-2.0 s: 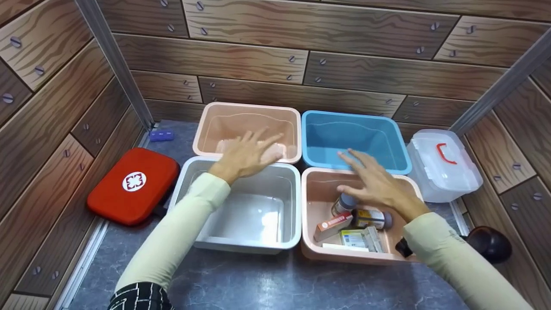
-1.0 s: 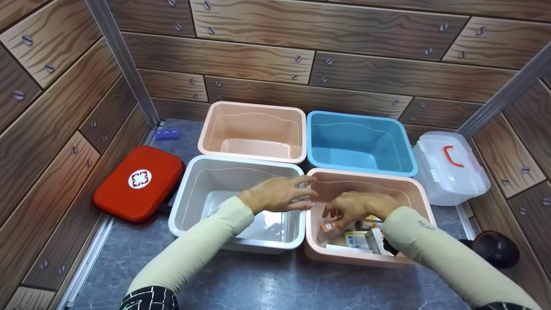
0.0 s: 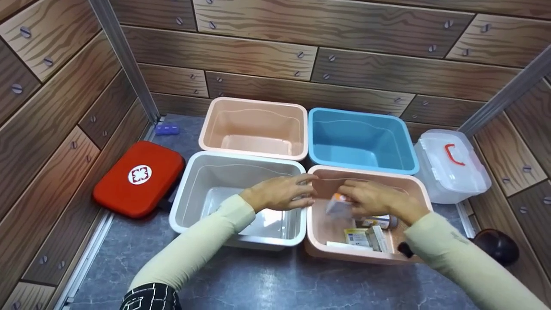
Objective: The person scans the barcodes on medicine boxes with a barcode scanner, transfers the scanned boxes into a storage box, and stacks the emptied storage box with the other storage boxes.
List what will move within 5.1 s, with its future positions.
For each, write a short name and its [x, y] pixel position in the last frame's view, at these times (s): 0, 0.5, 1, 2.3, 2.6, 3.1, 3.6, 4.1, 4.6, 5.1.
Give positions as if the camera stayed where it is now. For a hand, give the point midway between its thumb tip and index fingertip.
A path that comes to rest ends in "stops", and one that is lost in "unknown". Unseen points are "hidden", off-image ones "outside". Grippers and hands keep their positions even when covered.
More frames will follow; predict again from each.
white and orange medicine box: [339, 205] [373, 190] [388, 187] [398, 182] [412, 187] [450, 200] [459, 218] [453, 228] stops
right hand: [354, 209] [384, 192] [395, 189] [406, 188] [420, 183] [455, 196] [469, 217] [462, 228] [458, 230] [466, 228]

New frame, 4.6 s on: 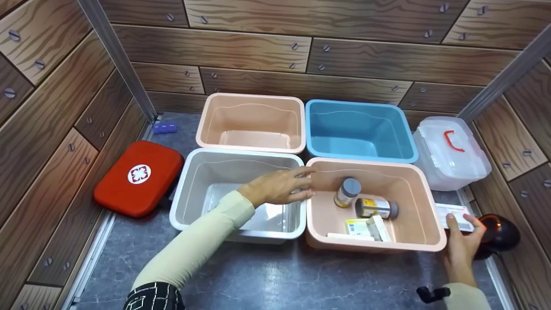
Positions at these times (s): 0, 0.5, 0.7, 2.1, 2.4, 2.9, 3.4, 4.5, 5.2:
white and orange medicine box: [451, 217] [455, 215] [474, 196] [356, 131] [351, 137] [357, 146] stops
gray-capped bottle with yellow and white label: [347, 192] [347, 192] [347, 192] [347, 192] [347, 192] [347, 192] [347, 192] [348, 201] [351, 180]
right hand: [459, 217] [467, 214] [488, 199] [367, 128] [360, 137] [366, 128] [362, 164] [355, 201] [363, 182]

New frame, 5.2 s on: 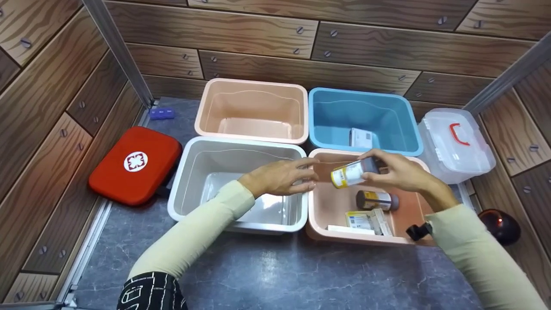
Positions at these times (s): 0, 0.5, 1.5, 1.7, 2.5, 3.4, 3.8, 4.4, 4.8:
gray-capped bottle with yellow and white label: [354, 173] [385, 166] [421, 160] [430, 161] [453, 197] [454, 219] [456, 222] [456, 223] [451, 228]
right hand: [366, 175] [397, 166] [433, 161] [445, 163] [464, 198] [465, 222] [464, 225] [459, 225] [455, 230]

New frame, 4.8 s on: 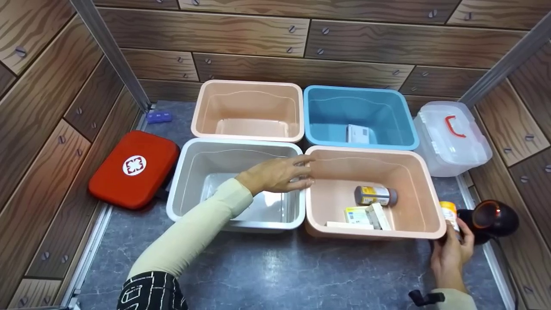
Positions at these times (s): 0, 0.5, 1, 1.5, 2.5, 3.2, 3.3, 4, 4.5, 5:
gray-capped bottle with yellow and white label: [449, 220] [449, 216] [452, 210] [451, 209] [448, 218] [459, 207] [459, 208] [458, 218] [461, 216] [476, 167]
right hand: [454, 222] [449, 216] [452, 213] [448, 215] [451, 220] [458, 211] [457, 211] [464, 218] [469, 217] [480, 174]

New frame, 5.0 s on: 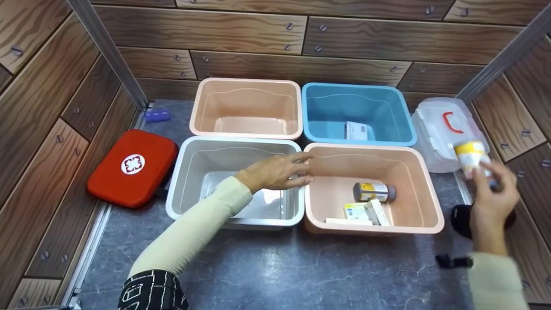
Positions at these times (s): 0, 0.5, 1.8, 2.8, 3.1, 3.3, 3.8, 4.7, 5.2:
gray-capped bottle with yellow and white label: [474, 162] [395, 100] [270, 106] [248, 117] stops
gray-capped bottle with yellow and gray label: [374, 192] [374, 192] [374, 192] [374, 192] [374, 192] [372, 192] [357, 181] [395, 143] [428, 156]
right hand: [477, 169] [401, 109] [287, 99] [337, 161] [356, 188] [366, 194] [356, 187] [395, 146] [442, 159]

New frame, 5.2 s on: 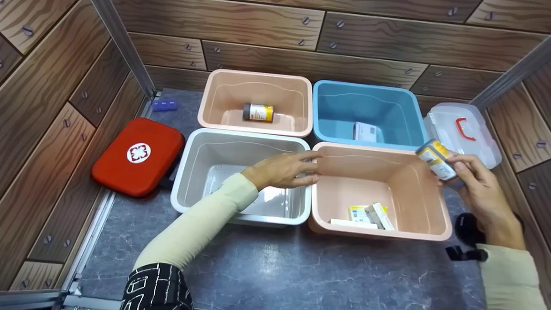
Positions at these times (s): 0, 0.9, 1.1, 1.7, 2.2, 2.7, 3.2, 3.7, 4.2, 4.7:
gray-capped bottle with yellow and gray label: [441, 163] [470, 206] [465, 212] [466, 217] [472, 165] [410, 113] [337, 105] [307, 103] [243, 112] [243, 112]
right hand: [455, 166] [476, 209] [470, 214] [474, 218] [473, 171] [409, 122] [340, 109] [309, 105] [300, 106] [338, 143]

